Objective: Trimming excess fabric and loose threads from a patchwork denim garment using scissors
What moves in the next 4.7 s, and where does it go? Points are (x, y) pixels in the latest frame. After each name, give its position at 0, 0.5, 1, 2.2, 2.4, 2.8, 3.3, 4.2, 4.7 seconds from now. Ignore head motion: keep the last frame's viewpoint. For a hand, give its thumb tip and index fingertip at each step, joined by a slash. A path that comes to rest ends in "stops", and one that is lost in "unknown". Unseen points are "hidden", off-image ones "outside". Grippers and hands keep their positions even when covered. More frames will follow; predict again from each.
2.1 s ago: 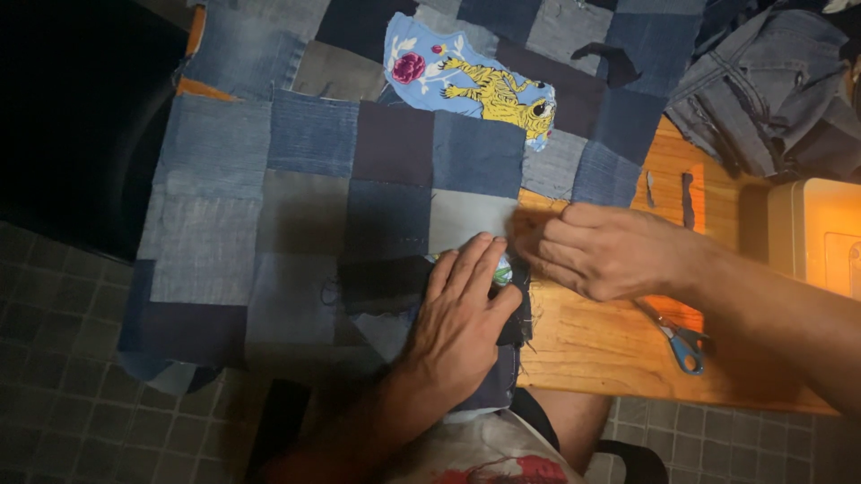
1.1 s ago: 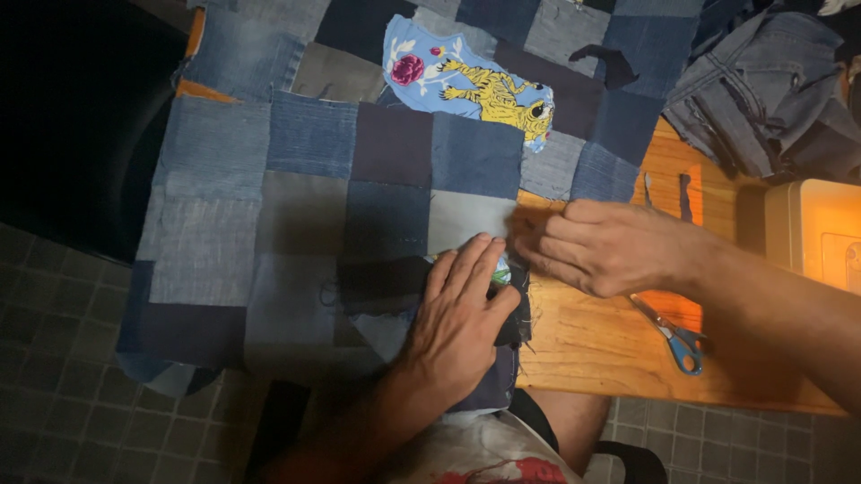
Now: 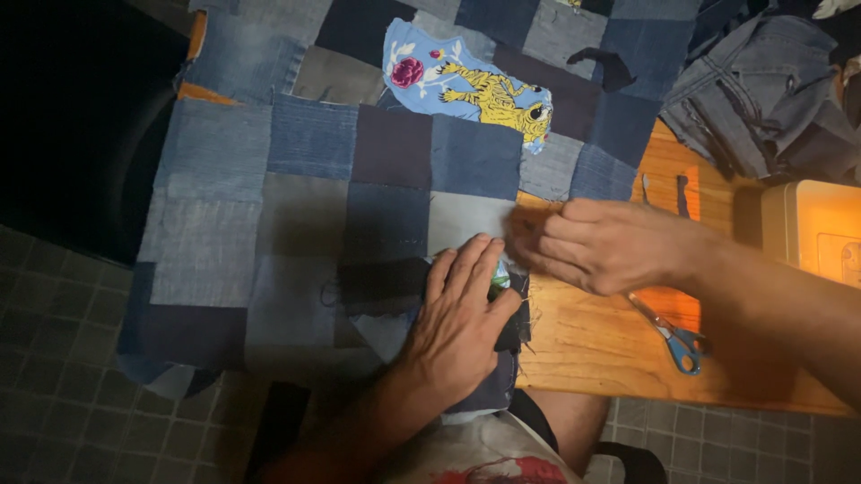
left hand: (481, 337)/(503, 305) (478, 337)/(503, 307) (481, 343)/(503, 307) (527, 346)/(528, 338) (542, 418)/(533, 333) (521, 299)/(514, 250) (515, 308)/(511, 246) stops
right hand: (546, 252)/(522, 247) (544, 251)/(521, 252) (543, 257)/(516, 254) (510, 240)/(520, 201) (542, 238)/(533, 200) (544, 269)/(529, 248) (537, 264)/(520, 254) (535, 265)/(530, 254) (540, 265)/(526, 250)

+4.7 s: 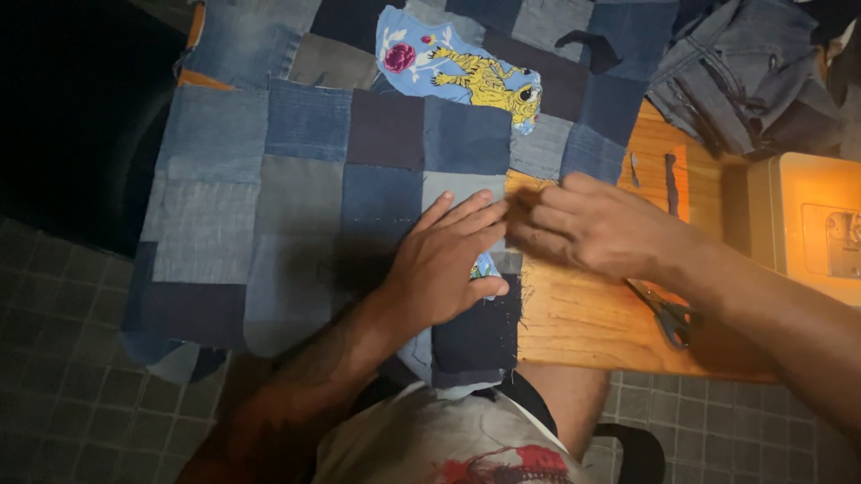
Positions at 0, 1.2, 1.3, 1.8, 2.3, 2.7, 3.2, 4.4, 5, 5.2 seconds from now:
purple-handled thread snips: hidden (519, 236) hidden hidden hidden hidden hidden hidden (529, 258) (529, 293)
left hand: (508, 289)/(501, 228) (505, 276)/(502, 271) (504, 275)/(505, 267) (503, 278)/(510, 273) (502, 277)/(508, 275) (500, 276)/(506, 276) (501, 278)/(506, 276) (499, 286)/(505, 282) (496, 293)/(501, 287) (496, 293)/(496, 263)
right hand: (531, 245)/(516, 230) (537, 245)/(526, 220) (529, 252)/(517, 231) (529, 254)/(514, 239) (524, 253)/(518, 244) (519, 256)/(516, 245) (525, 253)/(522, 245) (529, 258)/(532, 250) (518, 280)/(526, 249) (510, 322)/(503, 266)

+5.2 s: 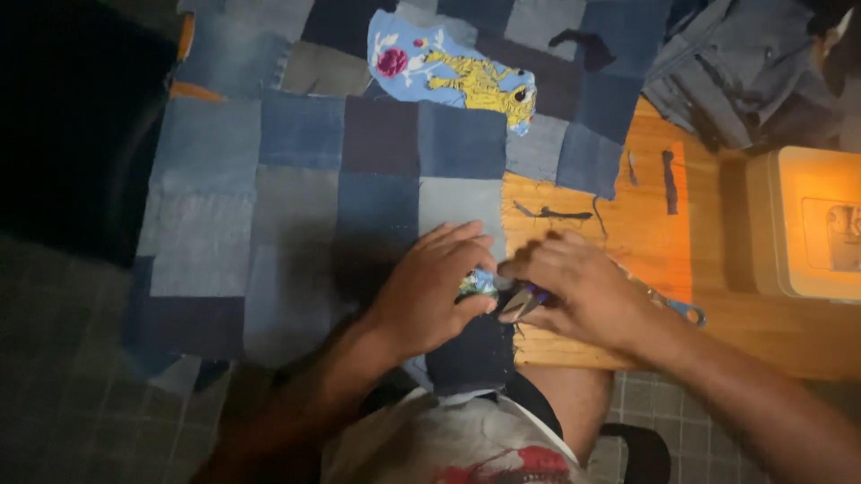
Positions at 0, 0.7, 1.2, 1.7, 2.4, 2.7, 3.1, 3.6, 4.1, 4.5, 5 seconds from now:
purple-handled thread snips: (525, 301) (501, 414) (516, 445) (545, 274) hidden hidden hidden hidden hidden hidden hidden
left hand: (492, 301)/(491, 271) (496, 252)/(504, 174) (490, 257)/(513, 167) (517, 348)/(506, 286) (522, 348)/(515, 299) (521, 349)/(516, 299) (521, 349)/(517, 300) (520, 345)/(515, 297) (508, 293)/(497, 299) (511, 297)/(504, 300) (496, 306)/(502, 304)
right hand: (507, 332)/(497, 275) (500, 390)/(479, 353) (485, 409)/(484, 395) (555, 291)/(542, 261) (535, 272)/(507, 249) (536, 271)/(507, 249) (539, 261)/(508, 249) (539, 257)/(507, 246) (532, 272)/(515, 255) (525, 275)/(516, 264) (537, 263)/(506, 260)

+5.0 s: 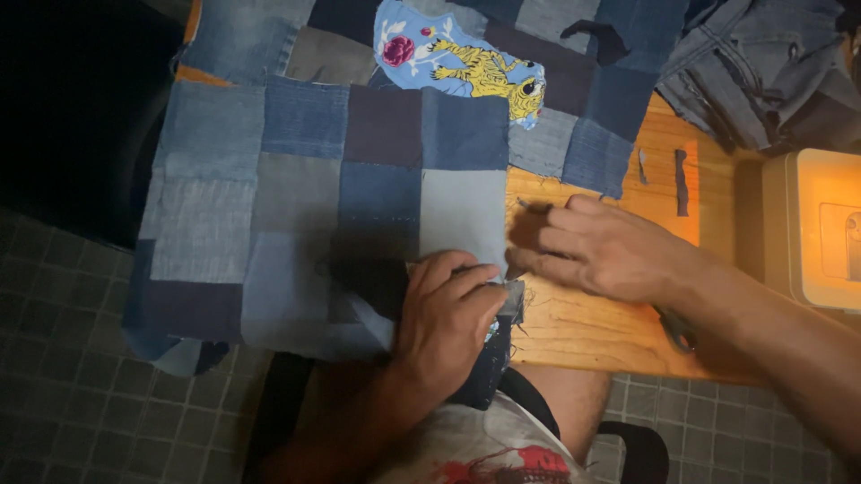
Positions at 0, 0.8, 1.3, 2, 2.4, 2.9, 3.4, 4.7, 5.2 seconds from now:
purple-handled thread snips: hidden hidden hidden hidden hidden hidden hidden (526, 227) (591, 274)
left hand: (496, 298)/(502, 296) (499, 307)/(501, 307) (497, 308)/(502, 308) (499, 308)/(504, 310) (498, 313)/(504, 310) (498, 315)/(503, 311) (497, 318)/(502, 316) (407, 340)/(434, 331) (445, 318)/(427, 313)
right hand: (540, 256)/(508, 251) (533, 269)/(508, 260) (531, 273)/(509, 263) (534, 272)/(519, 262) (536, 275)/(515, 264) (528, 276)/(508, 265) (524, 280)/(505, 266) (497, 239)/(529, 213) (573, 279)/(563, 274)

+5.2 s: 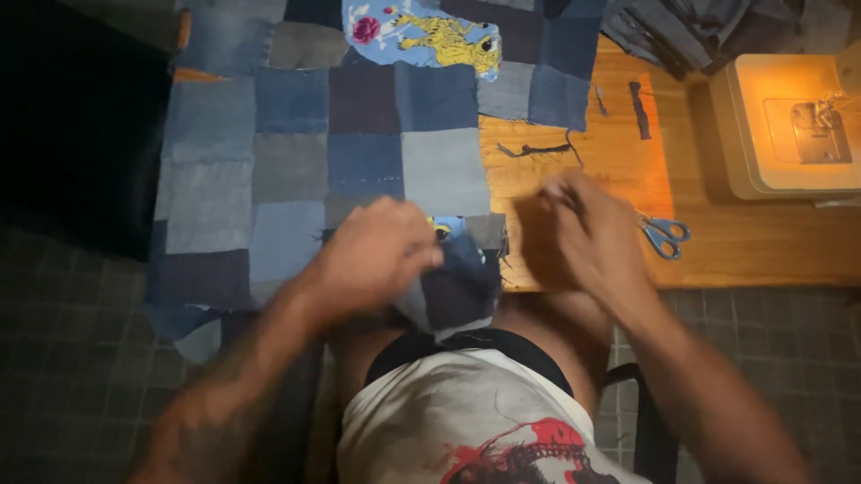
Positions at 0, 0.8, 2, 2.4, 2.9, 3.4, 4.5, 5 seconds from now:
patchwork denim garment panel: (330, 199) (332, 190) (338, 183) (338, 180) (339, 184) (351, 181) (343, 180) (396, 184)
purple-handled thread snips: (565, 196) (560, 302) (524, 280) (504, 277) (487, 284) hidden hidden hidden
left hand: (437, 257)/(421, 257) (396, 55)/(382, 30) (501, 108)/(501, 115) (471, 75)/(416, 47) (440, 52)/(419, 62) (564, 56)/(553, 75) (514, 173)/(512, 169) (481, 79)/(515, 89)
right hand: (549, 204)/(540, 203) (520, 302)/(528, 307) (517, 284)/(522, 267) (513, 285)/(504, 238) (502, 299)/(480, 244) (516, 186)/(551, 158) (507, 248)/(521, 199) (697, 226)/(696, 210)

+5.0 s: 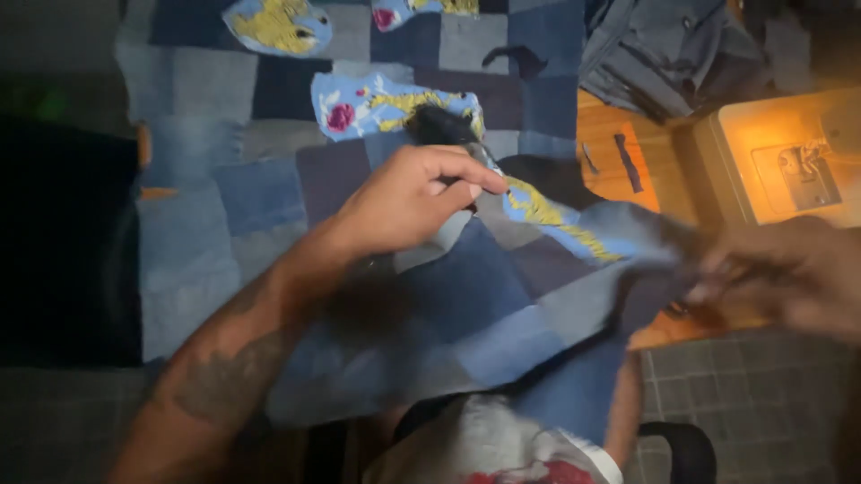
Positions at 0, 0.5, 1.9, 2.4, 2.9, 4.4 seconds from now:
patchwork denim garment panel: (397, 289) (372, 297) (387, 281) stops
left hand: (473, 185)/(510, 189) (497, 209)/(486, 140) (475, 228)/(475, 171) (480, 229)/(476, 172) (478, 229)/(478, 175) (485, 235)/(478, 174)
right hand: (708, 293)/(704, 277) (601, 31)/outside (491, 242)/(505, 234) (500, 247)/(513, 247) (496, 243)/(511, 240) (499, 242)/(518, 243)

